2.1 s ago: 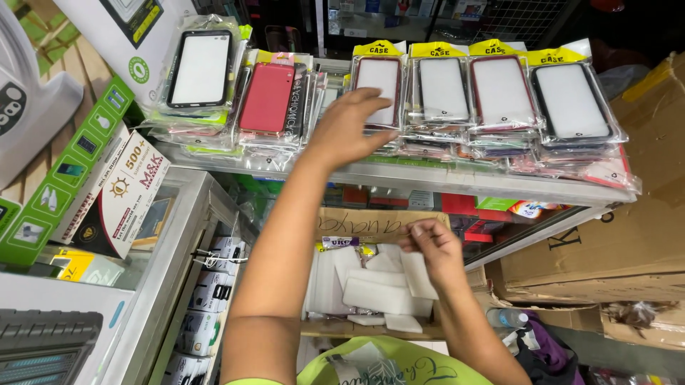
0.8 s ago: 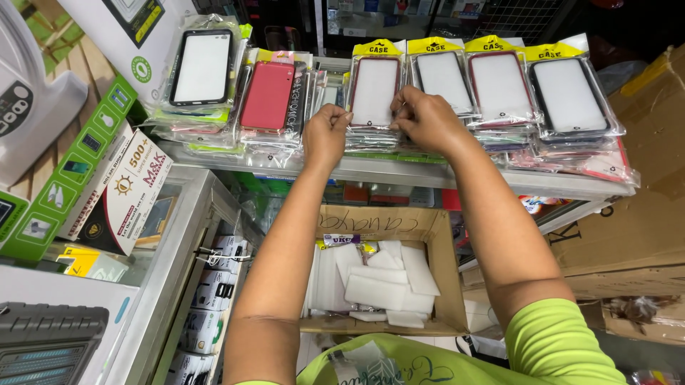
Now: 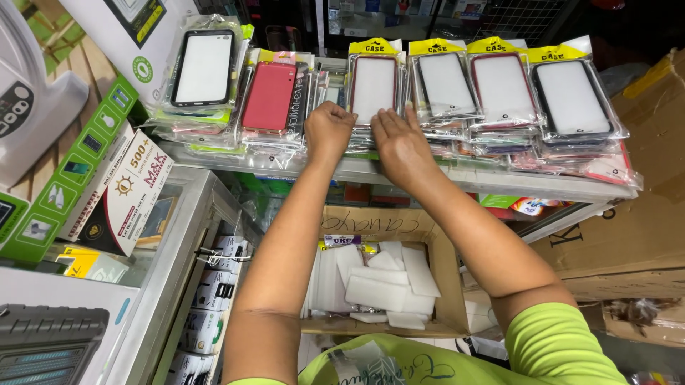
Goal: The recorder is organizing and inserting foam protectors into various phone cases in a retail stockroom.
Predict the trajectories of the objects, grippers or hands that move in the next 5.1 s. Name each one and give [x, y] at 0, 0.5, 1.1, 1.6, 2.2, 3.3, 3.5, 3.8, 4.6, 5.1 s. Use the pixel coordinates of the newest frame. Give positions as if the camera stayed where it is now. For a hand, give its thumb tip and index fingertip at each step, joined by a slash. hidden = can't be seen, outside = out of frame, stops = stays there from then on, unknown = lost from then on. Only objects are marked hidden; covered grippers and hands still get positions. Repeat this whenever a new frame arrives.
red phone case: [270, 97] [270, 97] [270, 97] [270, 97] [267, 95] [315, 210] [311, 211] [285, 209] [334, 224] [329, 224]
packaged black-rimmed phone case: [444, 82] [444, 82] [470, 74] [443, 79] [435, 87] stops
white foam insert: hidden hidden hidden hidden hidden hidden hidden [343, 253] [345, 229] [341, 225]
left hand: [355, 115]/[345, 117] [375, 132]/[371, 108] [372, 118]/[375, 110] [380, 119]/[382, 111] [280, 132]/[280, 128] [318, 241]/[306, 205] [317, 242]/[300, 208] [284, 243]/[279, 209] [354, 251]/[323, 218] [334, 246]/[303, 217]
right hand: [390, 141]/[376, 115] [389, 137]/[381, 114] [512, 114]/[501, 71] [431, 121]/[433, 116] [401, 183]/[400, 175] [335, 275]/[346, 247] [345, 279]/[356, 248] [352, 250]/[353, 243] [358, 213]/[366, 202] [354, 225]/[361, 214]

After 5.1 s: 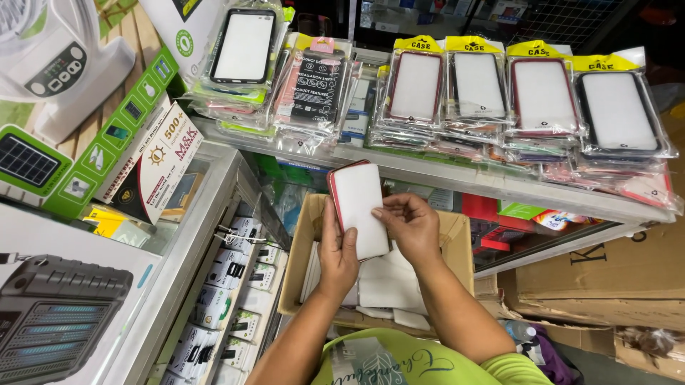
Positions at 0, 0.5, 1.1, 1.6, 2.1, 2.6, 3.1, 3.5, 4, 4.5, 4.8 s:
red phone case: [351, 209] [351, 207] [294, 199] [309, 204] [313, 203] [350, 212] [310, 204] [278, 202] [298, 206] [304, 198] [316, 199]
white foam insert: [362, 212] [359, 212] [383, 275] [381, 262] hidden hidden hidden hidden hidden hidden hidden
long white foam insert: hidden hidden hidden hidden [376, 221] [360, 220] [375, 227] [370, 257] hidden hidden hidden
left hand: [353, 230]/[326, 199] [353, 229]/[328, 198] [287, 216]/[261, 195] [300, 220]/[276, 196] [304, 220]/[281, 198] [352, 233]/[330, 204] [300, 222]/[282, 201] [269, 221]/[246, 202] [287, 223]/[268, 203] [292, 215]/[273, 195] [305, 214]/[288, 193]
right hand: [376, 213]/[384, 203] [377, 213]/[384, 204] [385, 268]/[389, 259] [324, 264]/[336, 263] [390, 221]/[390, 212] [375, 216]/[384, 211] [393, 215]/[398, 211] [373, 252]/[375, 249] [304, 277]/[326, 248] [376, 268]/[379, 238] [392, 266]/[399, 249]

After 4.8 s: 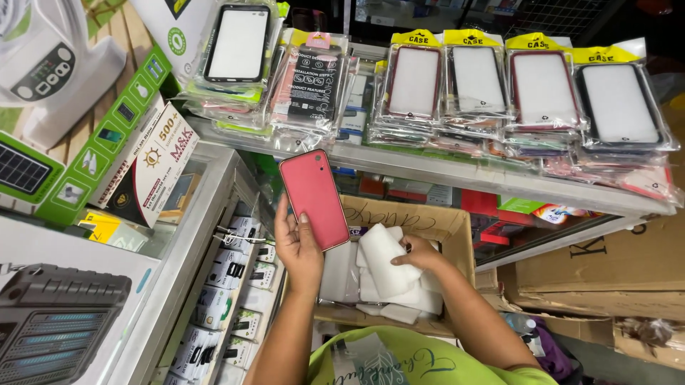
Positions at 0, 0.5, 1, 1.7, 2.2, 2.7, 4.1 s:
red phone case: [315, 200] [316, 202] [313, 201] [322, 201] [351, 205] [343, 206] [306, 211]
wide white foam insert: [389, 260] [396, 245] [399, 235] [380, 270] [362, 202] [364, 204] hidden
left hand: [304, 215]/[286, 194] [304, 217]/[287, 196] [301, 217]/[284, 197] [311, 215]/[294, 194] [340, 221]/[329, 196] [339, 222]/[327, 197] [294, 227]/[275, 207]
right hand: [393, 264]/[400, 247] [404, 245]/[410, 242] [408, 234]/[411, 227] [380, 270]/[393, 259] [377, 205]/[391, 194] [383, 208]/[391, 199] [296, 272]/[299, 257]

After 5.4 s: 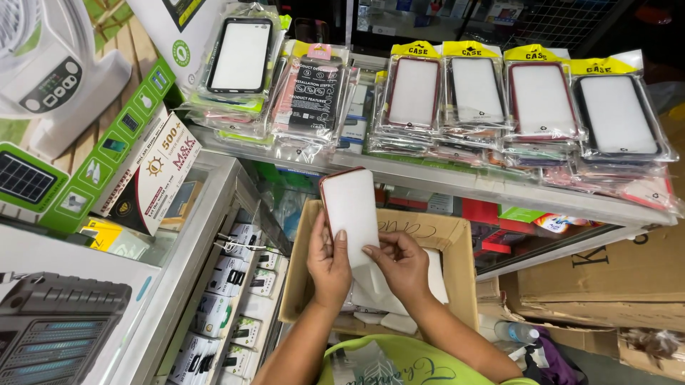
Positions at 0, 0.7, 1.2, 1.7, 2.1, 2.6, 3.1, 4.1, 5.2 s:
red phone case: [347, 218] [351, 211] [358, 212] [308, 204] [313, 204] [299, 205] [297, 203] [303, 199] [338, 209]
white foam insert: [352, 218] [356, 214] [362, 215] [400, 254] [395, 257] hidden hidden hidden hidden
purple plastic case packet: hidden hidden hidden hidden hidden [331, 281] [365, 258] hidden hidden
left hand: [341, 233]/[325, 208] [347, 229]/[337, 204] [352, 223]/[344, 206] [299, 217]/[293, 203] [304, 220]/[294, 204] [292, 222]/[281, 207] [292, 218]/[274, 200] [296, 214]/[279, 197] [327, 220]/[316, 201]
right hand: [367, 250]/[375, 239] [375, 242]/[383, 236] [383, 250]/[390, 240] [420, 273]/[426, 268] [342, 297]/[329, 292] [347, 296]/[341, 291] [381, 261]/[370, 253] [413, 251]/[420, 240] [408, 237]/[405, 217]

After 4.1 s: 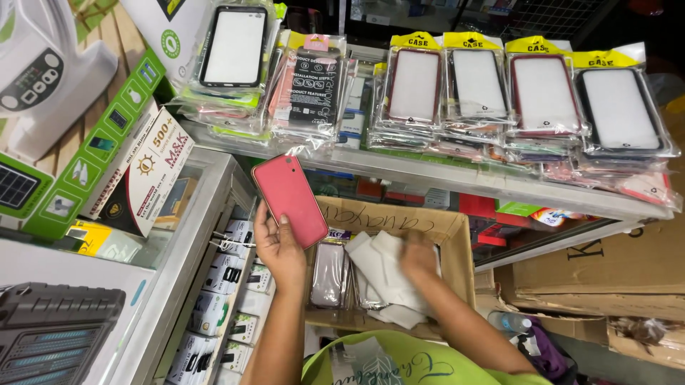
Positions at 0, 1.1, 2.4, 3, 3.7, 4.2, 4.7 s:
red phone case: [290, 201] [326, 209] [315, 205] [319, 207] [316, 209] [352, 218] [355, 218]
narrow white foam insert: hidden [398, 232] [365, 277] [359, 275] hidden hidden hidden
white foam insert with camera cutout: hidden hidden hidden hidden [399, 238] [366, 221] [360, 223]
left hand: [283, 217]/[265, 199] [315, 222]/[304, 202] [304, 221]/[291, 204] [307, 222]/[297, 204] [305, 222]/[295, 204] [341, 232]/[338, 211] [345, 235]/[339, 214]
right hand: [404, 248]/[411, 237] [399, 236]/[396, 216] [374, 271]/[377, 267] [389, 277]/[412, 266] [407, 241]/[408, 239] [378, 227]/[385, 215] [370, 227]/[380, 215]

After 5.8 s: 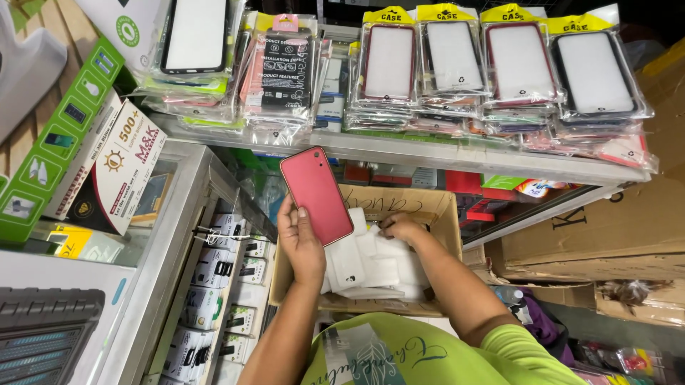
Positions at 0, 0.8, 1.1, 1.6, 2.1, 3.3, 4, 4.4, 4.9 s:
red phone case: [317, 196] [310, 194] [310, 198] [326, 201] [340, 198] [378, 207] [379, 219] [356, 217] [332, 195]
rounded white foam insert: hidden [394, 218] [382, 203] [341, 198] [342, 199] [380, 206] [379, 220] [355, 217] [334, 195]
left hand: [302, 211]/[294, 193] [298, 210]/[287, 194] [300, 211]/[290, 194] [324, 215]/[313, 195] [338, 217]/[319, 196] [366, 234]/[349, 194] [369, 224]/[366, 204] [324, 186]/[330, 190] [314, 195]/[321, 184]
right hand: [381, 232]/[383, 226] [414, 220]/[409, 208] [413, 215]/[409, 200] [364, 220]/[370, 215] [367, 219]/[373, 211] [390, 198]/[392, 184] [395, 182]/[392, 180] [372, 213]/[368, 203] [366, 219]/[374, 200]

